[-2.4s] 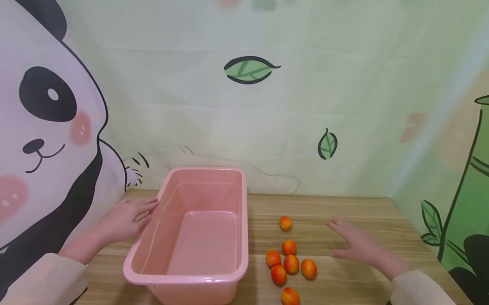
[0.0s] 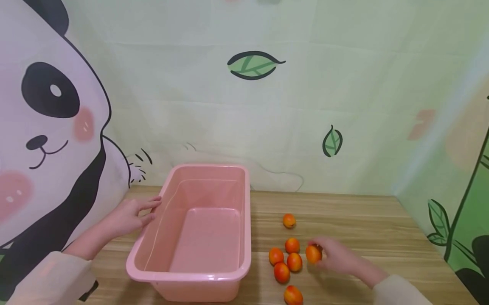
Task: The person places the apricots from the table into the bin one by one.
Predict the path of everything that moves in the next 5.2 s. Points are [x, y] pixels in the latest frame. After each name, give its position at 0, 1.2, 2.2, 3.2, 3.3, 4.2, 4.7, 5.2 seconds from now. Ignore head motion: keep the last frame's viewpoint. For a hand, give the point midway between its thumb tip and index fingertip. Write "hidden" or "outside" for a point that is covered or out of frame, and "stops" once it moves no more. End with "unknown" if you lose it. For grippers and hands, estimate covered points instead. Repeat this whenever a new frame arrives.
orange-red apricot: [313, 254] [254, 205] [201, 227] [198, 240] stops
right hand: [303, 247] [249, 205] [204, 227] [204, 235] [206, 226] [275, 206] [281, 214] [280, 215]

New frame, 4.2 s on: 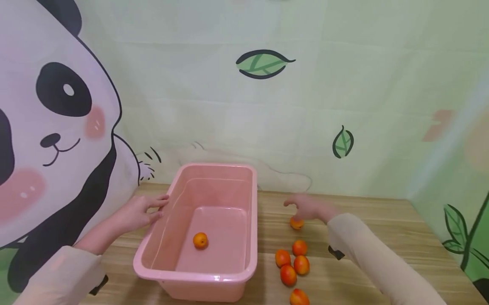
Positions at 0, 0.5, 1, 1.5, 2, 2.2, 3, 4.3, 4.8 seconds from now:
orange-red apricot: [296, 223] [296, 222] [295, 223] [294, 210] [288, 190] [283, 186] [231, 193] [186, 234] [189, 245]
right hand: [282, 207] [288, 215] [288, 216] [289, 207] [283, 190] [278, 185] [233, 193] [193, 233] [194, 242]

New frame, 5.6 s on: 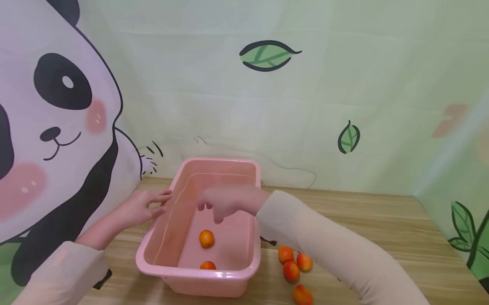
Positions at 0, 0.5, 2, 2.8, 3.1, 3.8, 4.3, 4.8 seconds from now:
orange-red apricot: [286, 253] [286, 253] [285, 253] [281, 248] [283, 240] [276, 204] [255, 194] [222, 197]
right hand: [208, 213] [255, 198] [276, 243] [277, 243] [277, 235] [273, 204] [256, 193] [227, 196]

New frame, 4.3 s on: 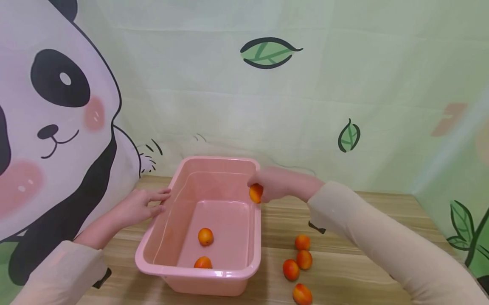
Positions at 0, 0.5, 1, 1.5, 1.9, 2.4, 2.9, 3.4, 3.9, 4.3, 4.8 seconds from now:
orange-red apricot: [256, 193] [223, 196] [199, 202] [187, 219] [185, 230] [185, 234] [193, 243] stops
right hand: [256, 192] [227, 195] [210, 200] [195, 218] [193, 228] [191, 232] [193, 226] [203, 219] [223, 217] [244, 208] [265, 218]

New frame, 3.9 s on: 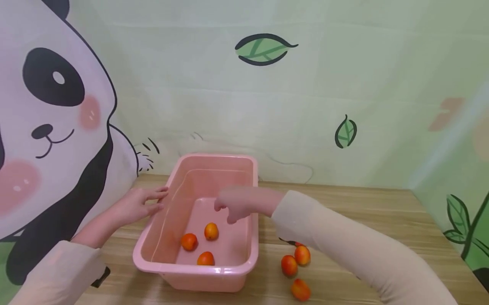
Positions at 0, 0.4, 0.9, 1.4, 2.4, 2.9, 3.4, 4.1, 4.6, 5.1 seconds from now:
orange-red apricot: [289, 265] [289, 265] [289, 265] [289, 265] [287, 265] [286, 264] [287, 251] [279, 220] [258, 203] [226, 210]
right hand: [220, 214] [241, 206] [261, 215] [276, 239] [278, 256] [281, 258] [281, 246] [272, 218] [253, 203] [225, 211]

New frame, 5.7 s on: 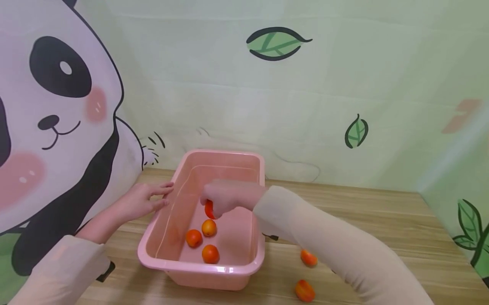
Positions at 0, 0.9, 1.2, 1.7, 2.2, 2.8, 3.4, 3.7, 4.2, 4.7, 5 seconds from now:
orange-red apricot: [211, 208] [201, 197] [199, 198] [196, 200] [194, 201] [205, 200] stops
right hand: [211, 210] [200, 197] [197, 198] [193, 199] [192, 200] [201, 191] [235, 198] [252, 204] [281, 220] [295, 236] [299, 243]

